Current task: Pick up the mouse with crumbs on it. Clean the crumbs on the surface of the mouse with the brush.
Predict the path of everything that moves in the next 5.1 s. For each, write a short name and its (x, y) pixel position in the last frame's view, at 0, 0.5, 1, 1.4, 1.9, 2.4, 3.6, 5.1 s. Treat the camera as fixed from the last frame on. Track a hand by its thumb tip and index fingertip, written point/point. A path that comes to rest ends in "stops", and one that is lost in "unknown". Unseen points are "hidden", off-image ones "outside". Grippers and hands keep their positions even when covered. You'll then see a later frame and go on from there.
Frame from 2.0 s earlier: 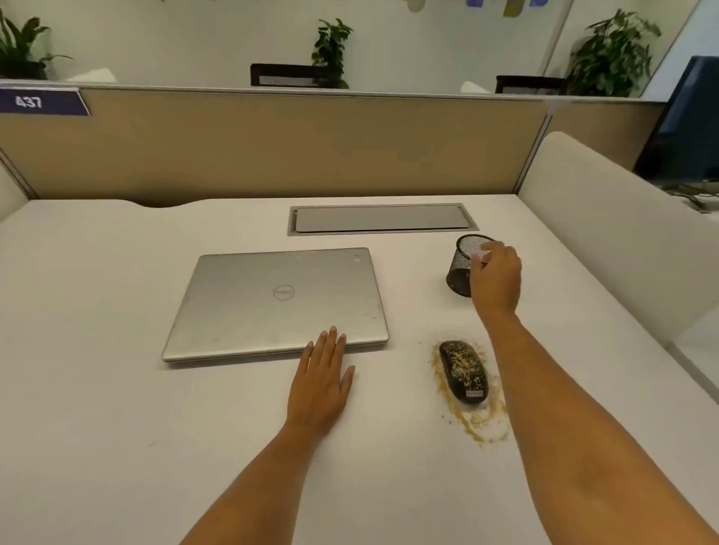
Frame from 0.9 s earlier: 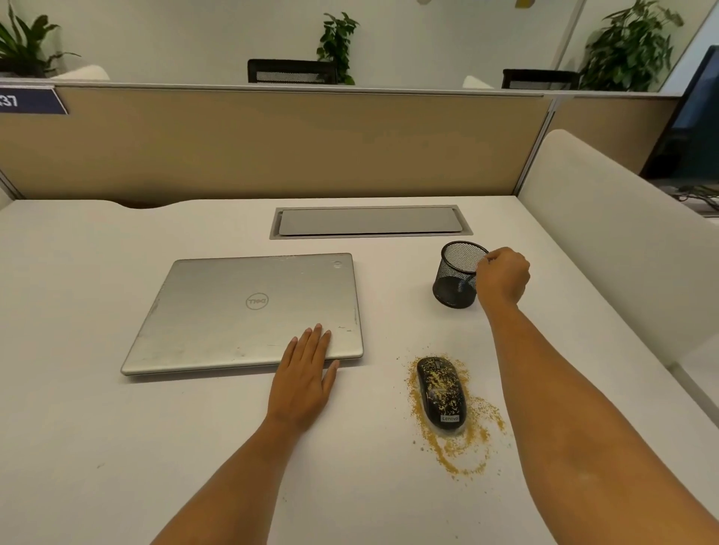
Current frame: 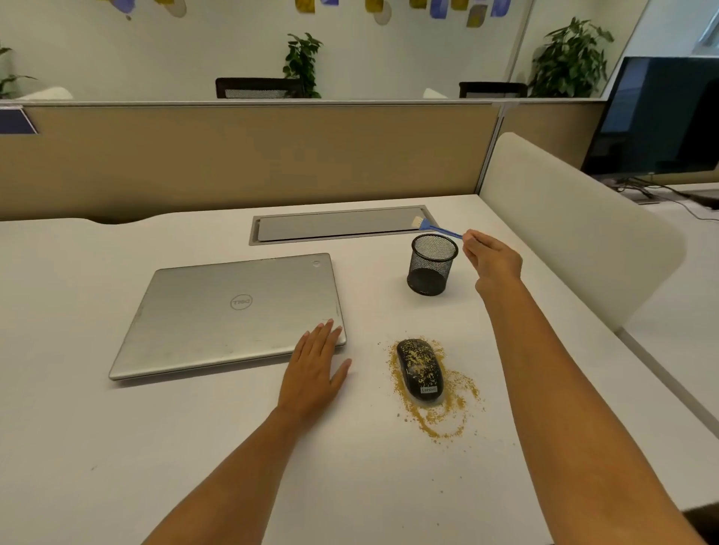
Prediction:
small blue brush: (443, 230) (457, 246) (489, 247) (490, 246) (483, 250) (473, 262) (521, 494) outside
black computer mouse: (419, 369) (419, 369) (420, 369) (421, 368) (421, 365) (425, 355) (446, 522) outside
left hand: (347, 358)/(339, 326) (378, 346)/(365, 309) (433, 403)/(406, 331) (435, 403)/(409, 329) (435, 401)/(409, 325) (438, 398)/(420, 315) outside/(439, 444) outside
right hand: (464, 237)/(468, 234) (489, 237)/(474, 238) (523, 256)/(501, 250) (517, 253)/(499, 256) (509, 256)/(494, 259) (502, 262)/(481, 265) (551, 467)/(535, 450) outside

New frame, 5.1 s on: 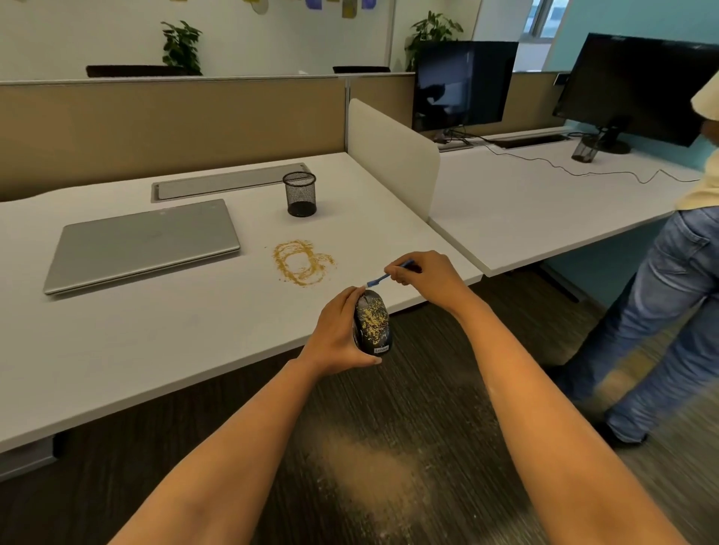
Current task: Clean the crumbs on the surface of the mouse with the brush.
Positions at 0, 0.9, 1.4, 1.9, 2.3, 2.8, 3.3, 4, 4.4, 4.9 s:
small blue brush: (384, 276) (380, 294) (371, 301) (364, 288) (364, 282) (352, 280) (359, 282) (369, 275) (365, 275) (367, 281)
black computer mouse: (372, 323) (360, 331) (341, 335) (351, 329) (357, 324) (360, 319) stops
left hand: (385, 358)/(365, 286) (375, 367)/(348, 293) (356, 373)/(329, 296) (364, 366)/(340, 289) (372, 359)/(344, 280) (376, 355)/(343, 270) (372, 353)/(340, 269) (375, 350)/(348, 275) stops
right hand: (388, 268)/(387, 270) (385, 284)/(384, 284) (373, 288)/(373, 290) (365, 274)/(367, 274) (367, 272)/(366, 270) (358, 274)/(355, 272) (349, 288)/(347, 284) (376, 266)/(374, 264) (367, 265)/(366, 263) (366, 269)/(365, 269)

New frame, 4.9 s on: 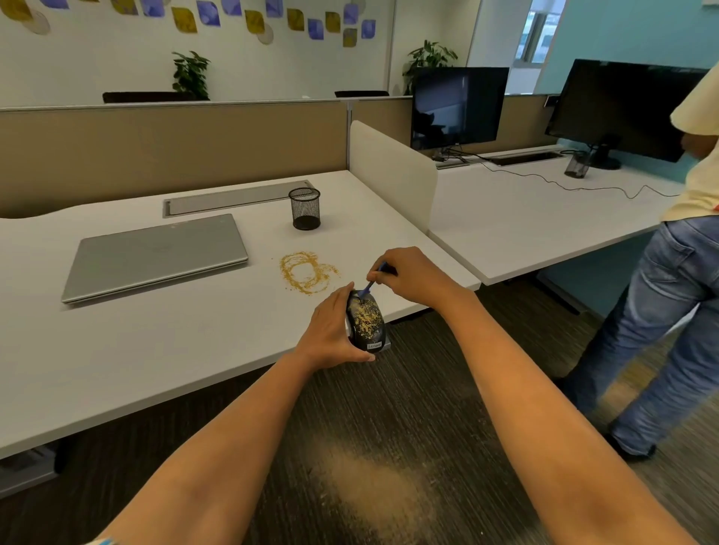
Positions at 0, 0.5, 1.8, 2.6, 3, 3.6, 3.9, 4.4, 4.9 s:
small blue brush: (371, 284) (371, 276) (374, 281) (383, 271) (391, 271) (394, 268) (391, 271) (395, 270) (403, 269)
black computer mouse: (365, 321) (362, 319) (367, 313) (370, 314) (365, 310) (366, 307) (370, 307) (369, 303) (369, 299)
left hand: (377, 354)/(351, 283) (373, 351)/(351, 283) (377, 346)/(355, 278) (383, 348)/(361, 278) (378, 344)/(352, 274) (378, 340)/(354, 271) (381, 339)/(357, 270) (383, 335)/(355, 268) (382, 331)/(353, 264)
right hand: (369, 273)/(369, 274) (372, 261)/(374, 263) (373, 269)/(373, 269) (388, 260)/(386, 262) (397, 259)/(395, 261) (402, 256)/(399, 258) (397, 262)/(395, 264) (404, 260)/(400, 263) (416, 259)/(409, 260)

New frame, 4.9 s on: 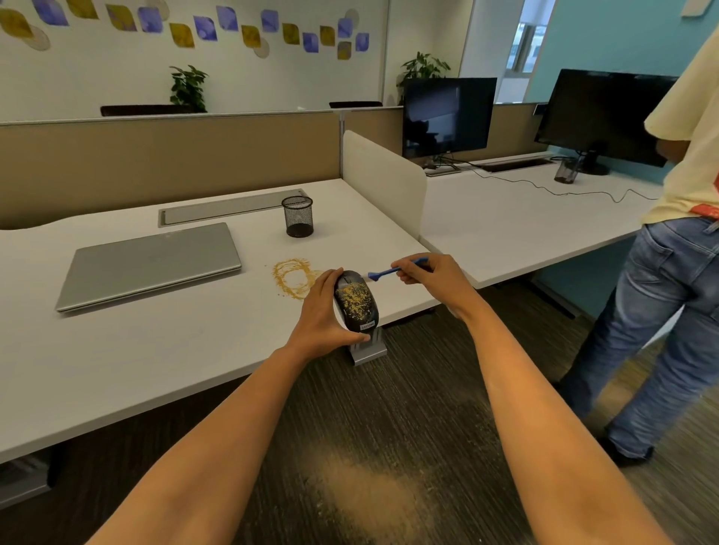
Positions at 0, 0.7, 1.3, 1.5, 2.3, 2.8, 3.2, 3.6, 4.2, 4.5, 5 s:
small blue brush: (389, 272) (383, 272) (382, 277) (385, 272) (373, 272) (375, 271) (372, 272) (375, 271) (373, 274) (364, 284) (352, 288)
right hand: (401, 262)/(394, 264) (388, 261)/(385, 264) (387, 264)/(383, 270) (390, 258)/(386, 263) (377, 258)/(374, 263) (381, 256)/(378, 259) (376, 261)/(374, 261) (376, 260)/(375, 259) (374, 262)/(372, 261) (364, 275)/(363, 272) (352, 292)/(347, 287)

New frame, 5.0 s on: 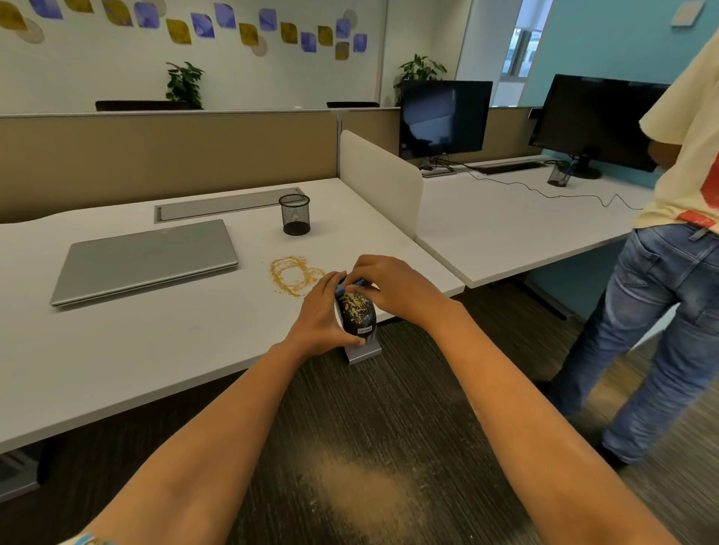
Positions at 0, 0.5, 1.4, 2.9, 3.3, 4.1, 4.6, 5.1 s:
small blue brush: (349, 283) (347, 295) (344, 295) (365, 286) (370, 282) (374, 278) (369, 275) (376, 281)
right hand: (350, 287)/(344, 283) (346, 301)/(340, 299) (348, 294)/(341, 290) (365, 282)/(363, 280) (377, 274)/(373, 272) (380, 270)/(377, 268) (377, 268)/(375, 265) (381, 272)/(379, 270)

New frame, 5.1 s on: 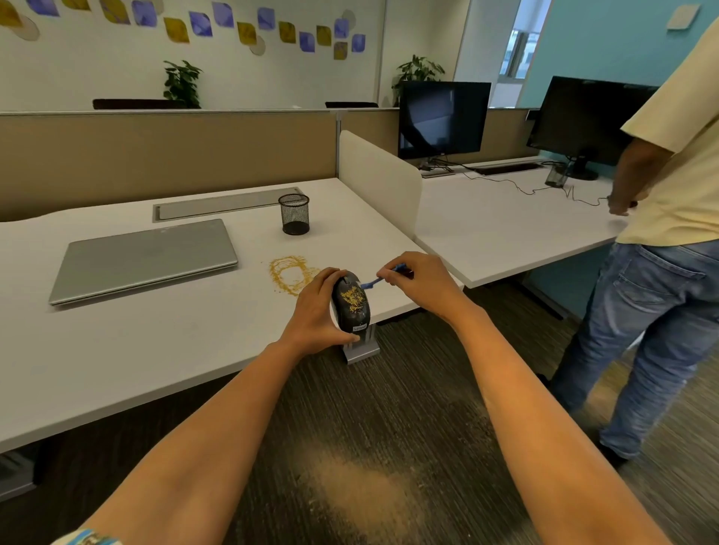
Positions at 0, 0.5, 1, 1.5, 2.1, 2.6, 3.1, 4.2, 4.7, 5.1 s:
small blue brush: (377, 281) (379, 283) (377, 272) (374, 267) (370, 278) (370, 282) (368, 279) (360, 273) (357, 288) (361, 302)
right hand: (382, 272)/(380, 270) (384, 274)/(382, 274) (384, 263)/(383, 265) (381, 258)/(379, 256) (374, 269)/(373, 267) (372, 273)/(371, 272) (371, 272)/(369, 269) (352, 275)/(351, 271) (353, 285)/(350, 283) (357, 301)/(356, 301)

